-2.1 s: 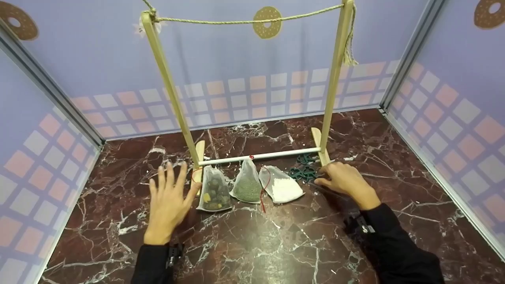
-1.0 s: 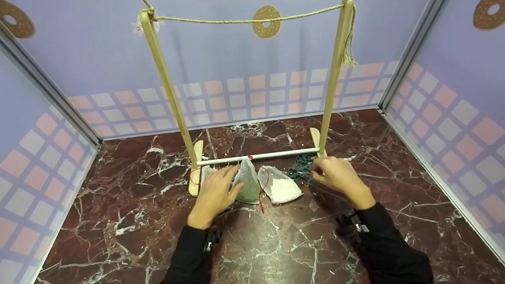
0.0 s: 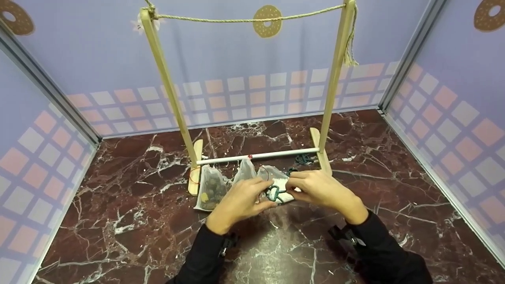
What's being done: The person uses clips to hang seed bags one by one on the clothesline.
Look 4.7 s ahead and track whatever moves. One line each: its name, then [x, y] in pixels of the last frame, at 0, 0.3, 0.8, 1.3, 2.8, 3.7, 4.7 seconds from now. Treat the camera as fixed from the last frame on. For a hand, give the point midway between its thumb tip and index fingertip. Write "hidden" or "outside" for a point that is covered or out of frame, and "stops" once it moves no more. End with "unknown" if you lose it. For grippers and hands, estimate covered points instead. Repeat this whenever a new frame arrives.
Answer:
dark green plastic clip: [275, 193] [274, 195] [272, 189] [273, 187] [275, 179] [291, 165] [298, 159]
left hand: [272, 191] [272, 193] [270, 187] [272, 185] [268, 180] [259, 164] [262, 166]
right hand: [287, 189] [285, 188] [280, 183] [279, 183] [282, 173] [297, 162] [303, 159]

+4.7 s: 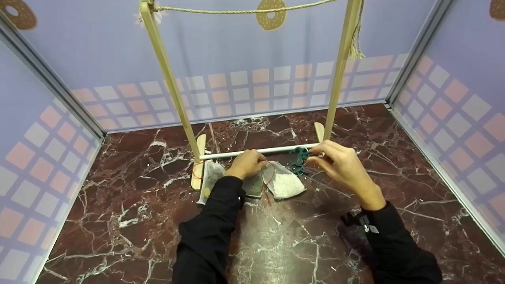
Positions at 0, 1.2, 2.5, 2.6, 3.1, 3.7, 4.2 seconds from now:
dark green plastic clip: [301, 155] [304, 154] [304, 154] [304, 154] [304, 153] [305, 152] [314, 140]
left hand: [265, 161] [267, 161] [265, 169] [265, 169] [269, 166] [271, 163] [275, 162]
right hand: [307, 154] [308, 155] [308, 154] [308, 155] [309, 154] [312, 151] [322, 139]

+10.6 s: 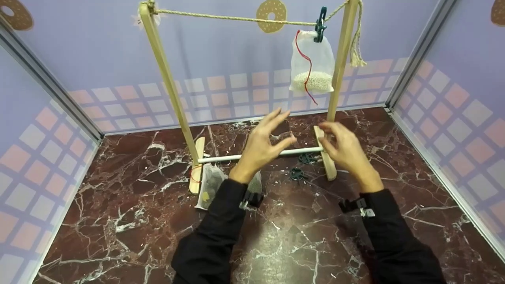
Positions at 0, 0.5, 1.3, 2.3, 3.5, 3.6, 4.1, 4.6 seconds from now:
dark green plastic clip: [305, 159] [305, 159] [304, 163] [305, 166] [282, 171] [282, 171] [280, 168] [280, 164]
left hand: [288, 123] [285, 153] [293, 178] [293, 180] [280, 168] [280, 168] [278, 166] [277, 165]
right hand: [316, 130] [307, 156] [307, 167] [311, 168] [291, 171] [291, 171] [289, 168] [287, 158]

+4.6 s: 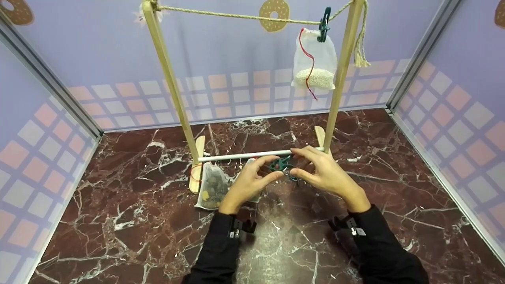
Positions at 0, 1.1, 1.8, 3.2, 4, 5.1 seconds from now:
mesh bag of green seeds: [249, 163] [249, 163] [249, 163] [251, 183] stops
dark green plastic clip: [281, 164] [284, 164] [288, 159] stops
left hand: [278, 164] [279, 163] [259, 153] [244, 168] [246, 174] [246, 174]

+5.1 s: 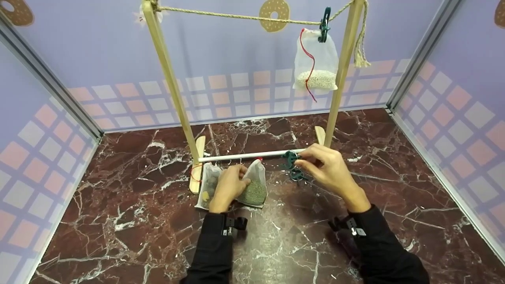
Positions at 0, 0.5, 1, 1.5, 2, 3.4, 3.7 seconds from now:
mesh bag of green seeds: [254, 186] [254, 187] [254, 186] [255, 184] [255, 179] [254, 154] [258, 137]
dark green plastic clip: [290, 159] [290, 159] [291, 159] [290, 159] [291, 159] [294, 139] [296, 114]
left hand: [247, 174] [246, 174] [247, 174] [248, 169] [248, 164] [248, 137] [248, 119]
right hand: [294, 158] [294, 159] [294, 158] [293, 158] [294, 159] [299, 140] [303, 116]

